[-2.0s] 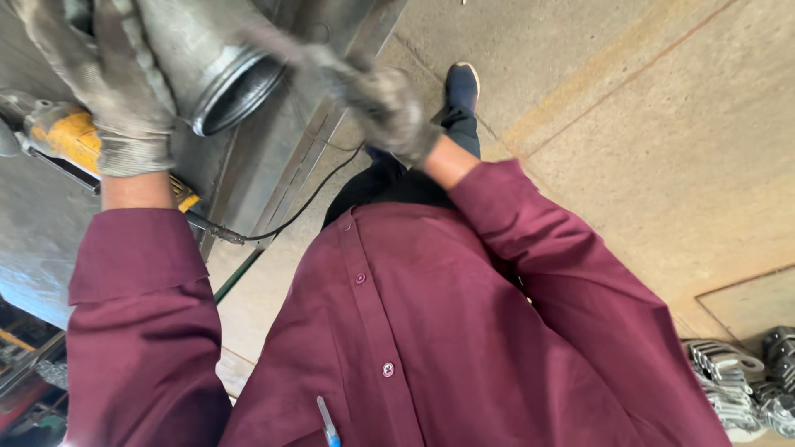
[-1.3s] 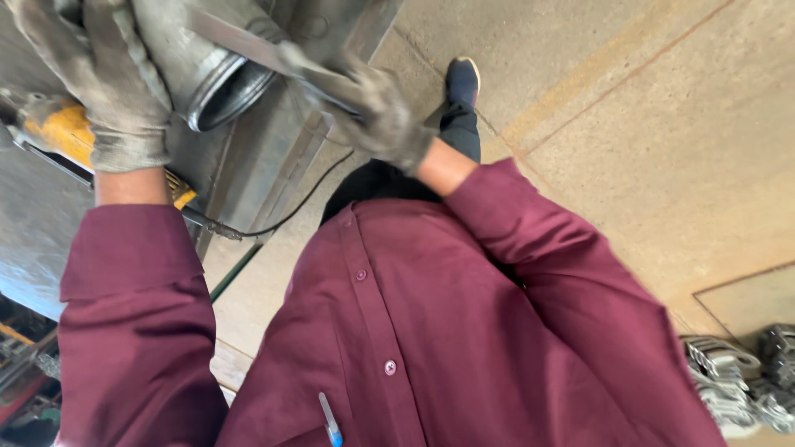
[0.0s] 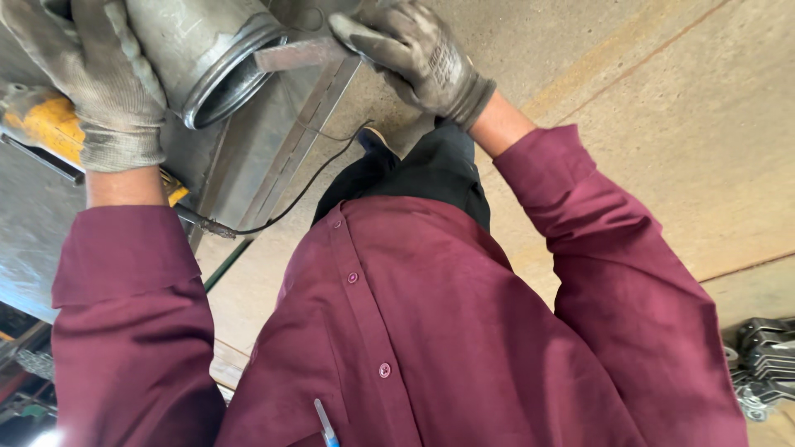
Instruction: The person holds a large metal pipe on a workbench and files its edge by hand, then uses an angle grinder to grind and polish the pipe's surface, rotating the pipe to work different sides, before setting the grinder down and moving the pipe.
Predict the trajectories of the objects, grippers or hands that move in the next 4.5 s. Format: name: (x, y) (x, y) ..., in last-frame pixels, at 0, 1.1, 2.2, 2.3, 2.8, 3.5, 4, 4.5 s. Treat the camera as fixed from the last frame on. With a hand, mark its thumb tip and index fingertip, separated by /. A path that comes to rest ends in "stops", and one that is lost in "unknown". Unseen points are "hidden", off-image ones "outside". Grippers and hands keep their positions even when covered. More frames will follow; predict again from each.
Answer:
large bent steel pipe: (199, 43) (201, 33) (190, 22) (191, 31) (185, 22) (215, 13) (139, 46) (194, 49)
flat metal hand file: (311, 53) (307, 27) (269, 51) (265, 54) (220, 95) (427, 55) (417, 75) (423, 66)
left hand: outside (102, 14)/outside outside outside (80, 2)/outside (207, 89)/(205, 56) (276, 33)/(268, 20) (184, 93)/(179, 65)
right hand: (383, 65)/(351, 29) (316, 16)/outside unknown

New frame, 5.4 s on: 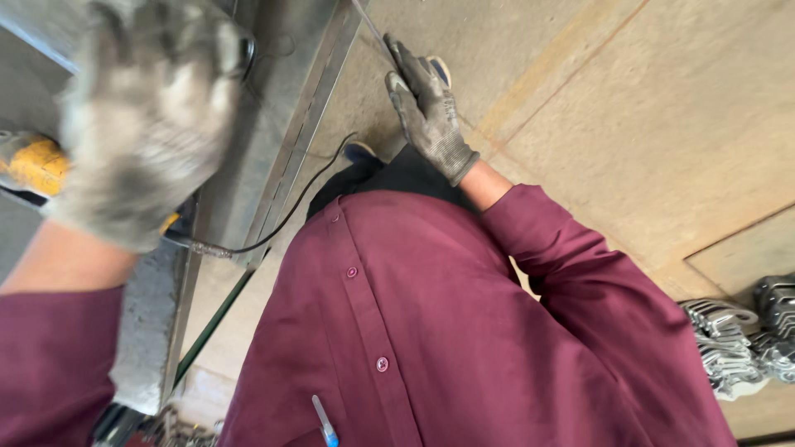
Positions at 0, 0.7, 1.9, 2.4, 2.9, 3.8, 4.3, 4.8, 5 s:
large bent steel pipe: (68, 25) outside hidden (17, 357) outside (59, 281) (56, 280) (75, 336) (73, 350)
flat metal hand file: (375, 31) outside outside stops
left hand: (194, 84)/(192, 38) (176, 114)/(61, 68) unknown
right hand: (391, 78)/(392, 33) outside (121, 307)/(103, 283) (37, 332)/outside (8, 316)/outside outside outside outside outside

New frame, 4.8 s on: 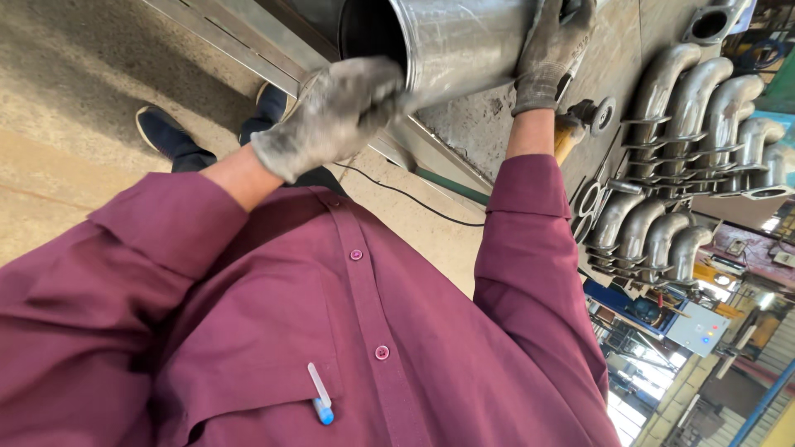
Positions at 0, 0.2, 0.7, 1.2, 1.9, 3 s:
large bent steel pipe: (484, 40) (485, 37) (486, 36) (481, 35) (486, 33) (473, 4)
left hand: (402, 100)/(385, 102) (380, 122)/(371, 105) (386, 57)/(387, 48) (391, 113)/(386, 17) (395, 132)/outside (351, 51)/(354, 40)
right hand: outside outside outside outside outside (515, 37)/(558, 31)

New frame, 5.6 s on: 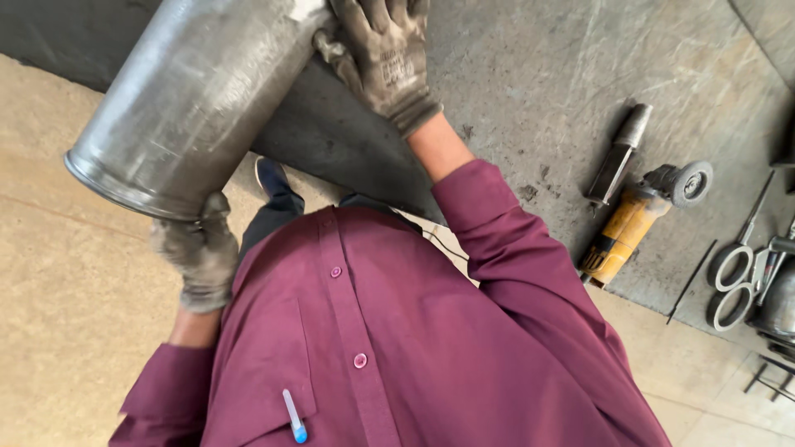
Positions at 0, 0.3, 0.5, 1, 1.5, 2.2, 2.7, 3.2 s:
large bent steel pipe: (217, 81) (144, 38) (111, 1) outside outside (61, 16) (72, 5) outside
left hand: (206, 192)/(211, 203) (49, 90)/(90, 121) outside outside outside outside outside outside

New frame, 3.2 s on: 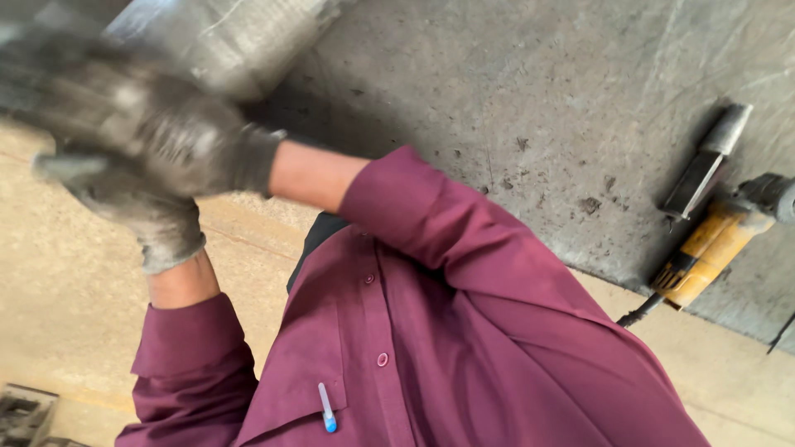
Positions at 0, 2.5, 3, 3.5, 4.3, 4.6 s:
large bent steel pipe: (224, 37) (133, 88) (233, 118) (290, 250) (395, 368) (395, 368)
yellow angle grinder: (718, 242) (718, 242) (718, 242) (727, 231) (768, 327) (794, 432)
left hand: (88, 141)/(58, 100) (70, 139)/(15, 74) (179, 190)/(133, 154) (224, 175)/(215, 162) (602, 337)/(619, 276) (622, 342)/(629, 287)

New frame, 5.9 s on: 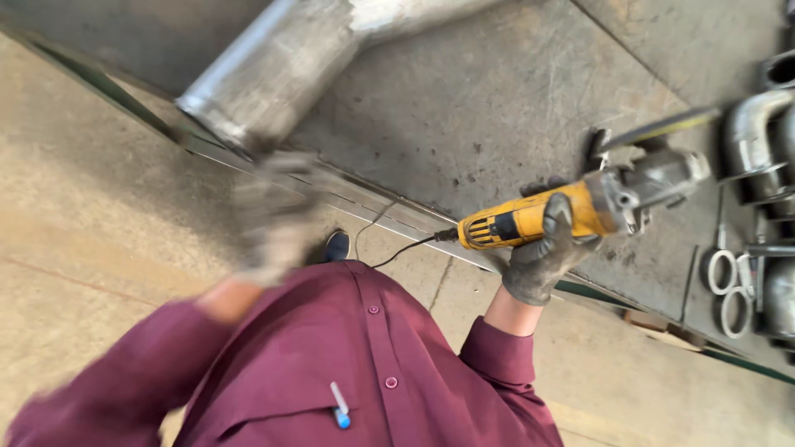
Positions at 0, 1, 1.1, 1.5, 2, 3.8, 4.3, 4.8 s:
large bent steel pipe: (304, 56) (165, 27) (160, 28) (173, 31) (173, 23) (182, 13) (173, 16) (158, 25)
yellow angle grinder: (574, 209) (392, 41) (355, 17) (332, 11) (343, 1) hidden outside hidden
left hand: (316, 201)/(311, 177) outside outside outside outside outside outside (86, 6)/outside
right hand: (558, 203)/(587, 177) (354, 88)/(391, 50) (326, 71)/(361, 36) (311, 68)/(337, 40) (309, 55)/(336, 37) unknown

